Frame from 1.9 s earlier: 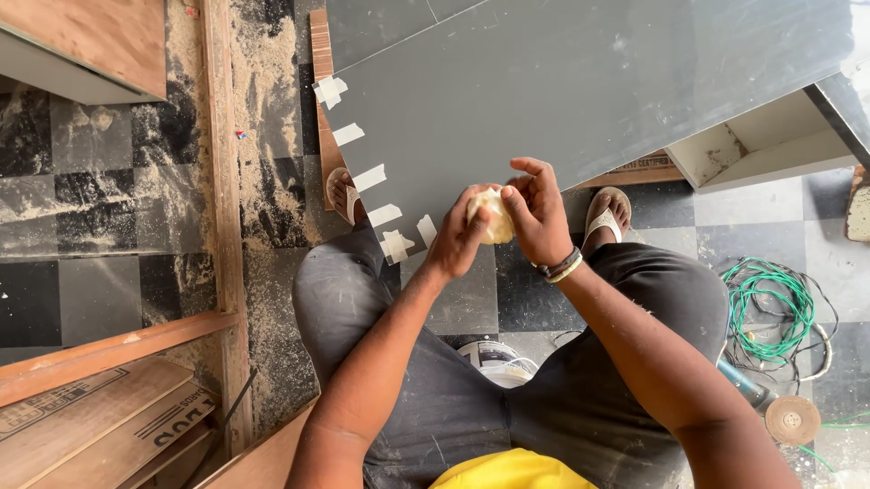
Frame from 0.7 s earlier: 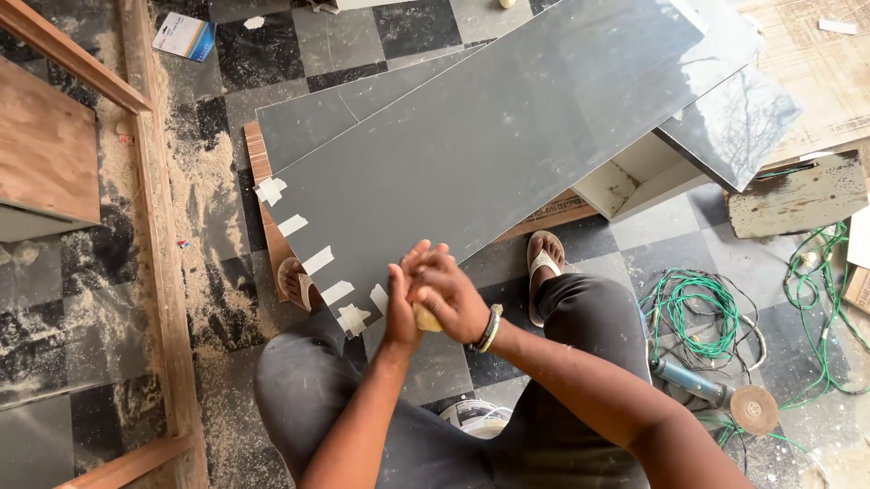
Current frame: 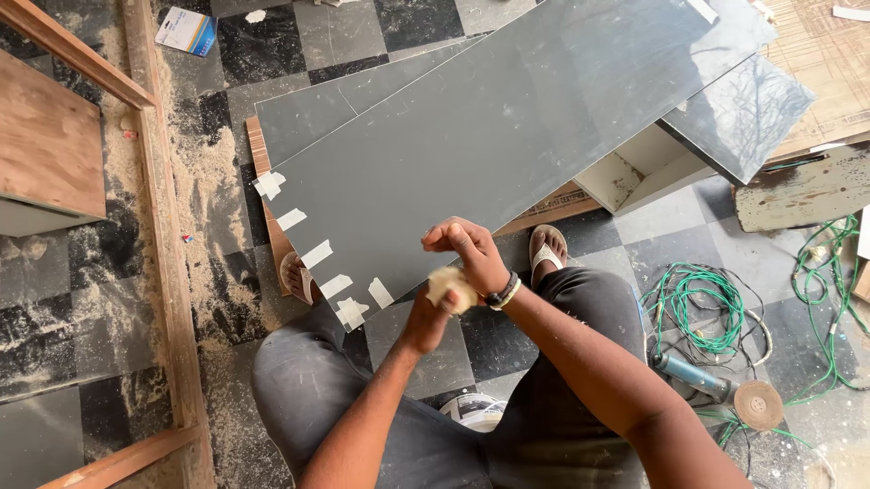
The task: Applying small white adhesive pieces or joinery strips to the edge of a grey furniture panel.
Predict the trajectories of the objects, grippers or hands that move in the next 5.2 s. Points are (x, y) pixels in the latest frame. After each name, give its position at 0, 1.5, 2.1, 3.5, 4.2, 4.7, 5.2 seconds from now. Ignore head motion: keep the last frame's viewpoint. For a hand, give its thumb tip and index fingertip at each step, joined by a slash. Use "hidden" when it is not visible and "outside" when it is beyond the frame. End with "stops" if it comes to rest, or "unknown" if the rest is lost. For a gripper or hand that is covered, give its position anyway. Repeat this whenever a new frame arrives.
crumpled ball of masking tape: (450, 288) (425, 275) (414, 303) (440, 294) (426, 286) (428, 287) (437, 307)
left hand: (454, 298)/(466, 290) (415, 264)/(426, 246) (350, 254)/(406, 229) (402, 296)/(454, 274) (396, 261)/(409, 242) (409, 263)/(419, 251) (372, 263)/(416, 267)
right hand: (453, 225)/(432, 238) (416, 320)/(405, 247) (401, 337)/(394, 274) (438, 263)/(421, 286) (418, 296)/(405, 258) (413, 308)/(410, 279) (427, 302)/(419, 303)

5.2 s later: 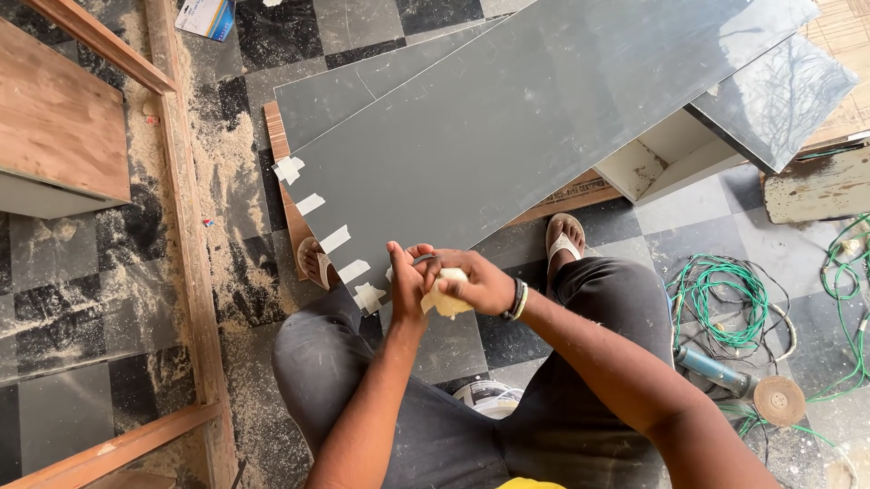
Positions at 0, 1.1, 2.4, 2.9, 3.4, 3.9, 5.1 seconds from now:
crumpled ball of masking tape: (450, 292) (447, 283) (458, 260) (450, 265) (462, 264) (466, 272) (308, 287)
left hand: (386, 247)/(429, 252) (427, 247)/(453, 252) (457, 257)/(464, 239) (427, 243)/(455, 252) (405, 252)/(470, 255) (439, 266)/(450, 270) (285, 251)/(292, 260)
right hand: (440, 286)/(432, 287) (452, 241)/(451, 236) (469, 222)/(454, 225) (428, 281)/(428, 235) (459, 248)/(448, 250) (476, 235)/(449, 251) (519, 180)/(524, 168)

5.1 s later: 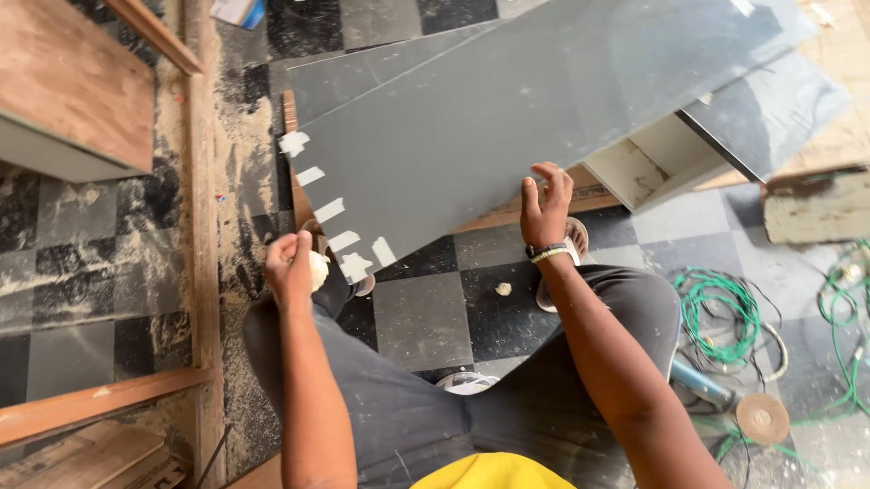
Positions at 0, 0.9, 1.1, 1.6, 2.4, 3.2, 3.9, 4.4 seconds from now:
crumpled ball of masking tape: (315, 270) (395, 291) (419, 293) (431, 290) (429, 286) (428, 283) (437, 287) (436, 287)
long grey furniture panel: (517, 111) (536, 110) (545, 109) (538, 122) (553, 116) (556, 114) (561, 110) (551, 117)
white masking tape strip: (383, 251) (383, 251) (383, 251) (383, 251) (486, 249) (493, 250) (483, 261) (483, 261)
left hand: (297, 233)/(302, 243) (411, 265)/(408, 264) (436, 265)/(434, 267) (455, 260)/(445, 272) (453, 258)/(443, 264) (452, 254)/(437, 262) (459, 260)/(446, 266) (459, 259)/(447, 265)
right hand: (525, 180)/(531, 169) (551, 169)/(552, 168) (564, 172)/(573, 167) (528, 237)/(521, 229) (490, 253)/(489, 250) (484, 246)/(487, 242) (491, 247)/(495, 241) (490, 249)/(490, 243)

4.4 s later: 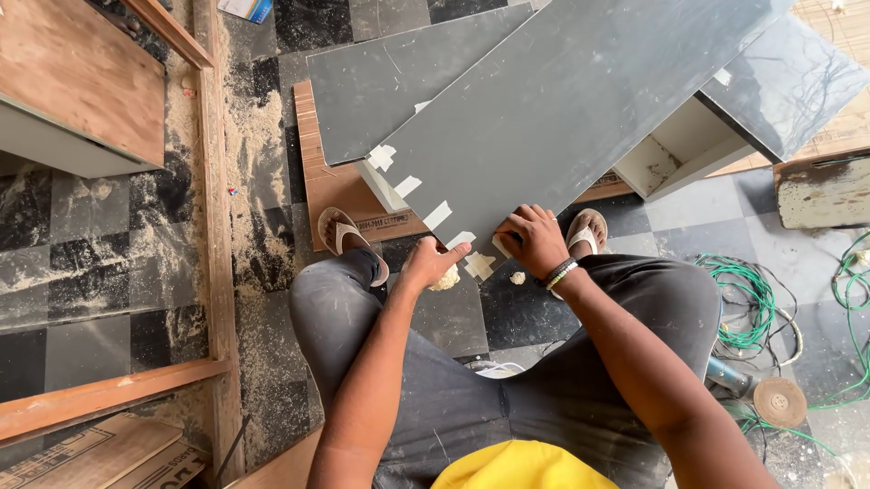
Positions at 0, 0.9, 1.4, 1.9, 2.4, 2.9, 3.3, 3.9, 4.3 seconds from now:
crumpled ball of masking tape: (444, 276) (445, 275) (444, 271) (445, 273) (445, 272) (445, 272) (434, 272) (474, 271) (471, 272)
white masking tape strip: (500, 244) (499, 249) (527, 257) (525, 254) (521, 253) (524, 271) (527, 285) (487, 234) (480, 236)
left hand: (468, 247)/(455, 254) (468, 245)/(452, 249) (471, 245)/(451, 245) (473, 247)/(450, 247) (471, 243)/(449, 245) (472, 245)/(449, 247) (454, 233)/(433, 263) (450, 234)/(493, 233) (439, 227)/(485, 235)
right hand: (500, 237)/(499, 230) (499, 233)/(503, 231) (533, 250)/(538, 259) (532, 261)/(530, 249) (530, 257)/(522, 240) (513, 253)/(510, 244) (523, 289)/(522, 285) (492, 258)/(491, 249) (484, 272)/(483, 258)

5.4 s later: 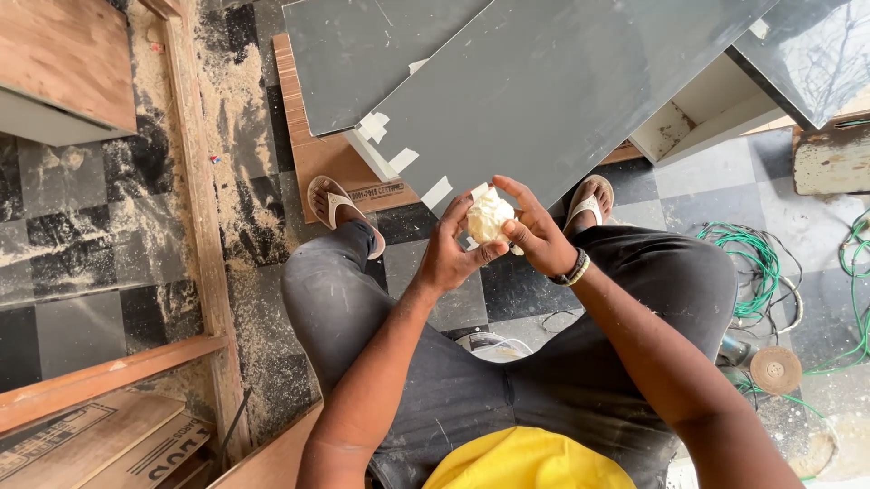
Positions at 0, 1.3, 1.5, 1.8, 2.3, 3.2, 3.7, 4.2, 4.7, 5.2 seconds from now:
crumpled ball of masking tape: (489, 217) (413, 199) (417, 196) (415, 197) (417, 198) (425, 197) (441, 205) (464, 219) (485, 230) (472, 221)
cross-shaped masking tape piece: hidden (473, 241) (470, 242) (470, 244) (467, 243) (490, 261) (521, 234) (546, 211) (608, 145) (496, 210)
left hand: (503, 249)/(488, 195) (416, 184)/(424, 182) (420, 181)/(424, 180) (422, 183)/(425, 182) (424, 180)/(422, 183) (454, 186)/(435, 186) (468, 202)/(448, 188) (488, 221)/(473, 199) (506, 246)/(497, 194) (495, 237)/(497, 208)
right hand: (506, 226)/(495, 179) (476, 242)/(477, 223) (477, 235)/(476, 230) (477, 242)/(478, 231) (475, 233)/(478, 228) (564, 209)/(571, 212) (476, 268)/(471, 271) (531, 226)/(546, 223) (588, 162)/(579, 151) (496, 234)/(490, 215)

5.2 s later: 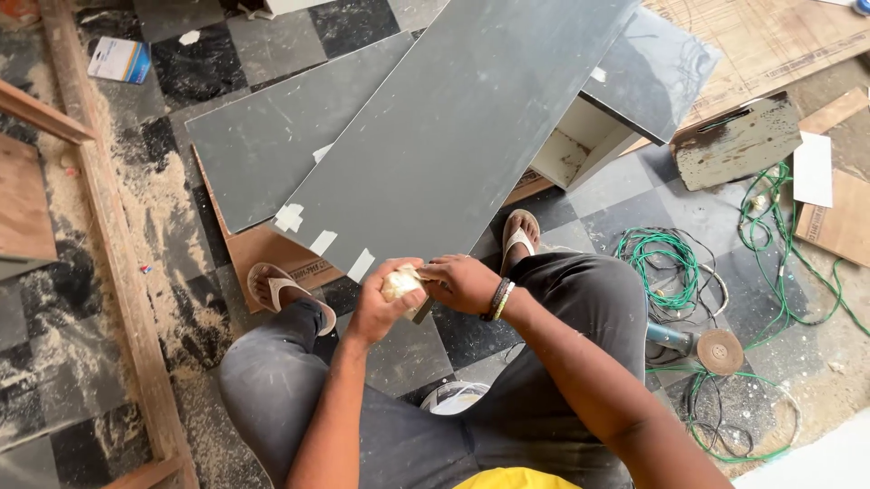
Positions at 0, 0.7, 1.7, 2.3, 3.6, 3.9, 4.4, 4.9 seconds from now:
crumpled ball of masking tape: (401, 285) (385, 277) (351, 278) (377, 296) hidden hidden outside outside
long grey furniture panel: (455, 136) (455, 136) (455, 136) (455, 136) (455, 136) (443, 128) (434, 134) (433, 137)
left hand: (423, 296)/(422, 267) (378, 278)/(379, 256) (370, 267)/(364, 256) (385, 268)/(393, 272) (426, 314)/(406, 283) (435, 309)/(417, 282) (430, 310)/(417, 292) (415, 293)/(421, 287)
right hand: (427, 292)/(418, 275) (401, 312)/(396, 258) (425, 318)/(410, 286) (429, 314)/(416, 290) (481, 196)/(482, 191) (492, 190)/(486, 202) (466, 200)/(462, 203) (463, 200)/(461, 206)

